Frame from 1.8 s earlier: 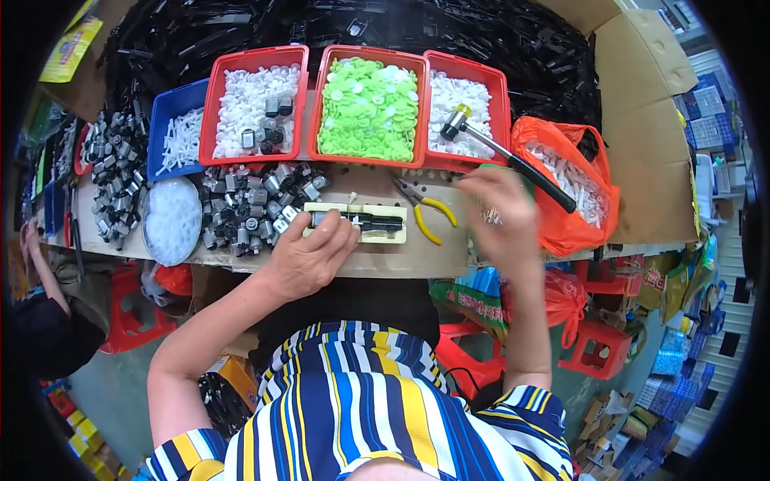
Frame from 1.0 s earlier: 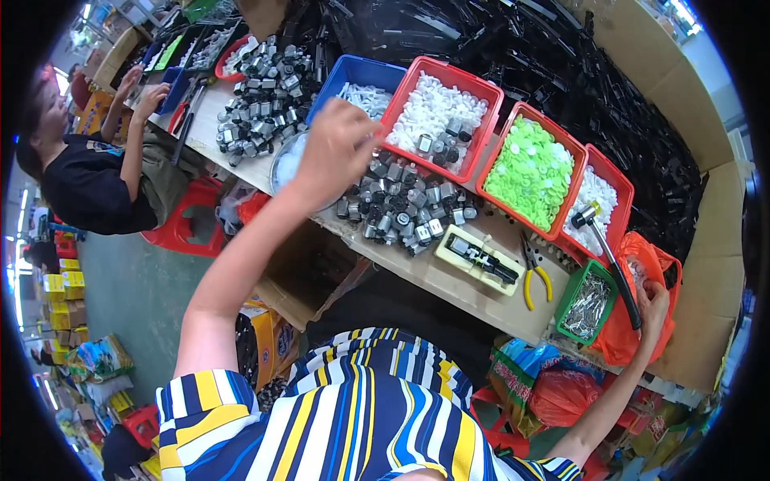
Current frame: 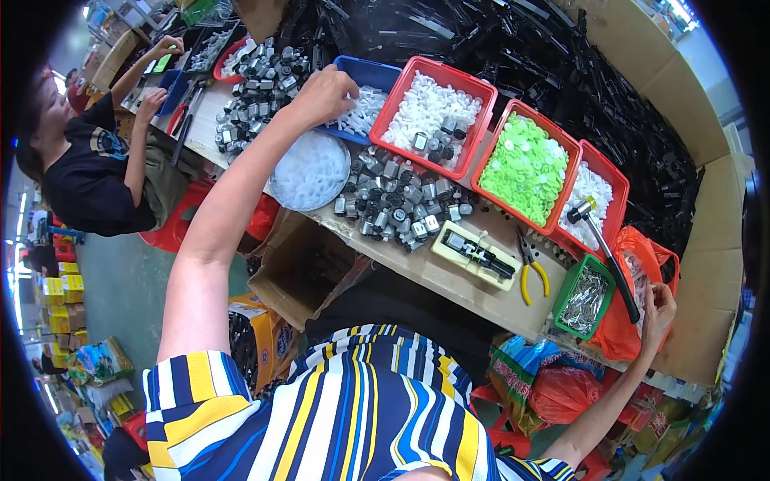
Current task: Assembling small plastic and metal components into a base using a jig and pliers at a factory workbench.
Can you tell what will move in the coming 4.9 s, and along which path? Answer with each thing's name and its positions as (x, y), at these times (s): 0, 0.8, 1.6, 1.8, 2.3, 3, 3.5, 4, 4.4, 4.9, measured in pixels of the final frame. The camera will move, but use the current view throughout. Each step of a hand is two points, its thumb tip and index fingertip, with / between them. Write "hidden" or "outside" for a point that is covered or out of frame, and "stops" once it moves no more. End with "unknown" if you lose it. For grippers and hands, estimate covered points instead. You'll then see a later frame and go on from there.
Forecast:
thin white plastic rod: hidden (359, 89) (330, 141) (342, 146) (427, 208) (463, 241) (479, 249) (487, 255) hidden hidden
long white plastic piece: hidden hidden (626, 268) (578, 265) (481, 253) (482, 259) (494, 266) (508, 267) (498, 265) (500, 266)
left hand: (349, 105)/(352, 96) (356, 93)/(356, 85) (330, 148)/(328, 140) (340, 151)/(338, 145) (419, 212)/(425, 198) (455, 245)/(460, 229) (474, 251)/(476, 238) (477, 259)/(483, 243) (480, 263)/(486, 253) (475, 265)/(488, 257)
right hand: (651, 286)/(650, 291) (653, 283)/(653, 286) (631, 275)/(634, 272) (585, 276)/(592, 268) (485, 264)/(489, 256) (483, 270)/(488, 250) (490, 286)/(505, 265) (508, 285)/(518, 268) (501, 284)/(508, 264) (502, 284)/(508, 269)

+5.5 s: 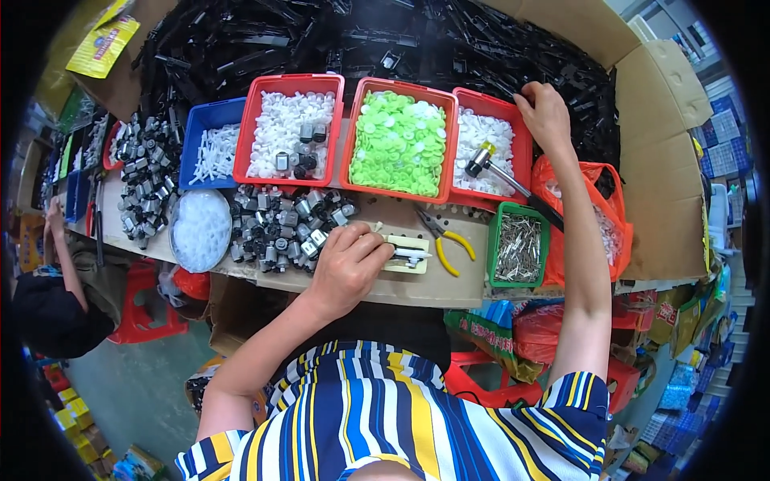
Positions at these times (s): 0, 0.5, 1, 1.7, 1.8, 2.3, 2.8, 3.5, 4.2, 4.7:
black plastic shell half: hidden (497, 120) (386, 199) (367, 181) (365, 171) (380, 166) stops
black plastic shell cover: hidden hidden hidden hidden hidden (551, 123) (403, 245) (365, 253) (375, 254) (366, 259)
left hand: (381, 258)/(388, 248) (384, 233)/(381, 199) (358, 194)/(364, 190) (345, 180)/(348, 175) (347, 171)/(348, 163) (372, 159)/(356, 142) (387, 195)/(403, 179) (327, 236)/(317, 203) (368, 270)/(375, 247) (366, 272)/(380, 246)
right hand: (519, 96)/(525, 94) (541, 141)/(540, 134) (503, 167)/(505, 151) (552, 137)/(550, 122) (554, 139)/(551, 122) (545, 132)/(546, 114) (431, 265)/(411, 245) (391, 263)/(389, 239) (388, 261)/(383, 238) (507, 178)/(516, 173)

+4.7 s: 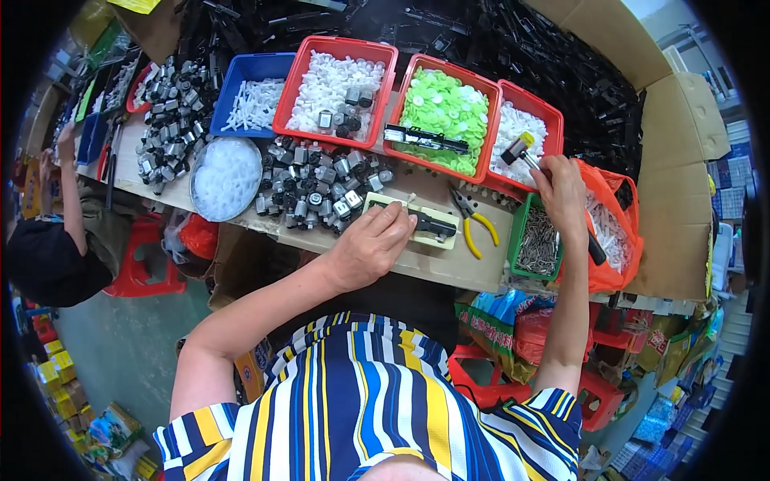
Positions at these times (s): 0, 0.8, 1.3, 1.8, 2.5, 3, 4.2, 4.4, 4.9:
small hammer with yellow face and black handle: (561, 192) (504, 260) (455, 237) (457, 236) (490, 267) (505, 269) (553, 191) stops
yellow-handled pliers: (470, 218) (470, 218) (470, 218) (470, 218) (470, 218) (470, 218) (470, 218) (473, 220) (491, 228)
black plastic shell half with mechanism: hidden hidden hidden hidden hidden hidden (403, 174) (388, 182) (397, 216)
black plastic shell cover: (422, 221) (422, 221) (422, 221) (422, 221) (422, 221) (422, 221) (405, 171) (391, 180) (399, 216)
left hand: (393, 242)/(412, 217) (398, 240)/(411, 218) (404, 261)/(416, 236) (401, 262)/(412, 240) (400, 247)/(413, 228) (409, 251)/(417, 226) (426, 185)/(421, 174) (428, 184)/(410, 189) (435, 222)/(407, 217)
right hand: (537, 174)/(545, 170) (476, 250)/(483, 228) (443, 232)/(443, 197) (423, 222)/(425, 194) (462, 251)/(471, 224) (487, 250)/(493, 235) (468, 241)/(478, 225) (475, 241)/(479, 226) (495, 250)/(492, 234)

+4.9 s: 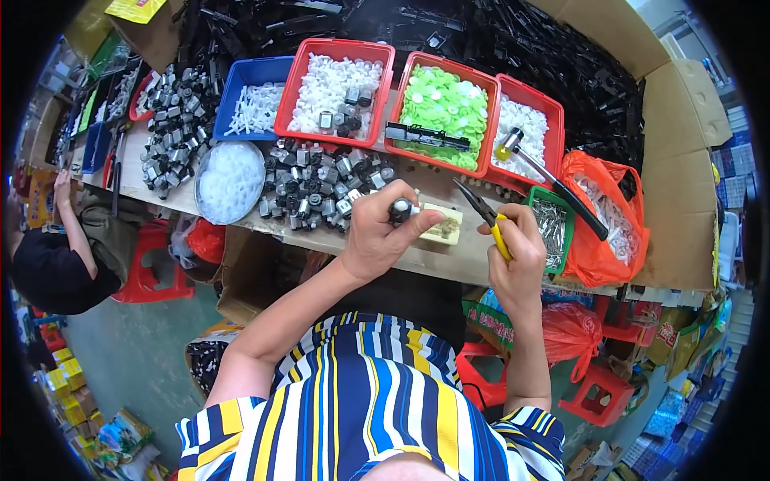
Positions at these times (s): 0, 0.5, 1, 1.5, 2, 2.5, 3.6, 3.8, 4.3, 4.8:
yellow-handled pliers: (492, 220) (462, 245) (463, 265) (443, 253) (438, 262) (473, 201) stops
black plastic shell half with mechanism: (399, 213) (405, 232) (397, 282) (399, 246) (384, 256) hidden hidden hidden hidden hidden
black plastic shell half: (427, 137) (427, 137) (427, 137) (427, 137) (427, 137) (427, 137) (407, 214) (407, 214) (403, 215) (396, 213)
black plastic shell cover: (401, 212) (404, 232) (398, 282) (397, 246) (384, 256) hidden hidden hidden hidden hidden
small silver motor: hidden hidden hidden hidden hidden hidden (339, 205) (345, 203) (370, 205) (359, 205)
left hand: (438, 217)/(410, 213) (429, 244)/(411, 232) (410, 244)/(422, 283) (417, 255)/(404, 252) (401, 265)/(389, 260) (327, 278)/(323, 265) (338, 214)/(335, 196) (334, 205)/(336, 190) (353, 202)/(362, 192) (338, 202)/(349, 192)
right hand: (499, 244)/(495, 228) (472, 262)/(471, 253) (469, 283)/(465, 273) (460, 281)/(452, 256) (452, 274)/(447, 263) (477, 210)/(481, 192) (444, 236)/(434, 227) (442, 235)/(433, 225) (427, 222)/(424, 213) (424, 215)/(413, 203)

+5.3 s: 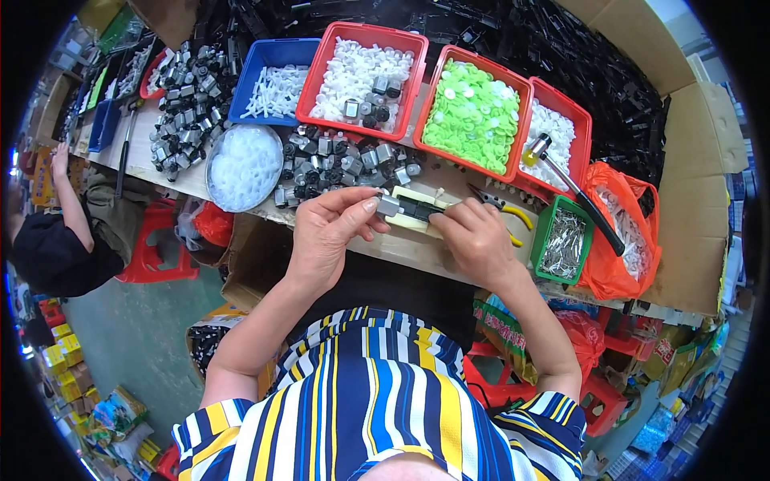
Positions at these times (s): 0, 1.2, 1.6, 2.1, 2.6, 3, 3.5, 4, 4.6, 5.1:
black plastic shell half: (421, 210) (423, 212) (441, 215) stops
small silver motor: (387, 207) hidden (409, 206) stops
small white plastic gear: hidden hidden hidden hidden (416, 144) (435, 211) (441, 222) (443, 223) (429, 221) (414, 209)
thin metal pin: hidden hidden hidden hidden (510, 219) (448, 214) (449, 225) (446, 226) (431, 223) hidden
left hand: (369, 202)/(377, 191) (397, 229)/(407, 205) (359, 103)/(363, 89) (364, 67)/(359, 66) (400, 146)/(406, 142) (420, 207)/(428, 205) (430, 224)/(430, 222) (431, 229)/(435, 230) (423, 235)/(429, 206) (404, 235)/(418, 215)
right hand: (441, 235)/(436, 218) (442, 224)/(445, 203) (571, 246)/(577, 239) (566, 240)/(569, 240) (514, 229)/(519, 223) (457, 223)/(461, 217) (458, 234)/(461, 228) (448, 232)/(456, 228) (438, 226)/(443, 218) (432, 213)/(436, 206)

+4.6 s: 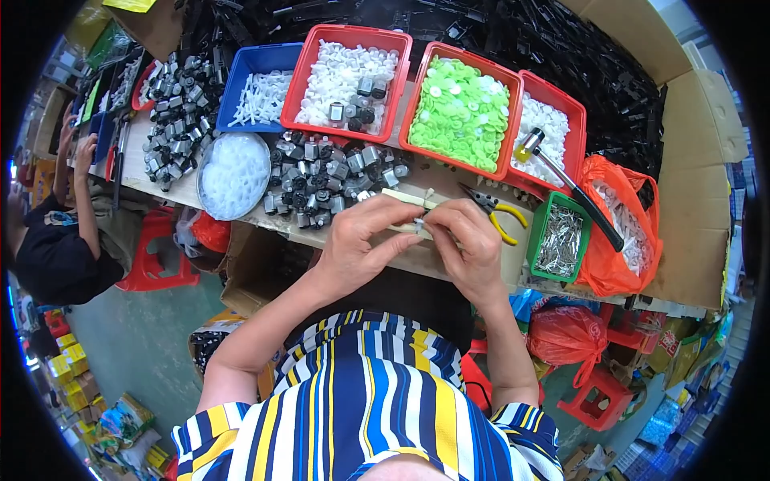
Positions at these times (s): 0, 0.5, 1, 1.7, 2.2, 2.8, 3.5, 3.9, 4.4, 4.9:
small white plastic gear: (419, 222) (405, 211) (417, 212) (414, 214) (414, 214) hidden hidden hidden hidden hidden
small green plastic gear: hidden hidden hidden hidden (455, 103) (462, 182) (462, 197) (438, 213) (422, 215) (424, 216)
thin metal pin: hidden hidden hidden hidden (552, 224) (466, 192) (468, 200) (440, 214) hidden hidden
left hand: (414, 237)/(419, 207) (396, 237)/(409, 217) (403, 238)/(413, 216) (443, 118)/(442, 110) (449, 107)/(443, 108) (455, 180)/(452, 172) (447, 204)/(454, 193) (416, 215)/(425, 204) (403, 244)/(417, 225) (397, 245)/(414, 221)
right hand: (428, 228)/(433, 220) (423, 215)/(427, 208) (438, 217)/(443, 209) (559, 238)/(562, 234) (556, 229)/(558, 226) (466, 204)/(474, 202) (468, 207)/(476, 201) (446, 220)/(451, 213) (430, 223)/(434, 218) (431, 223)/(433, 218)

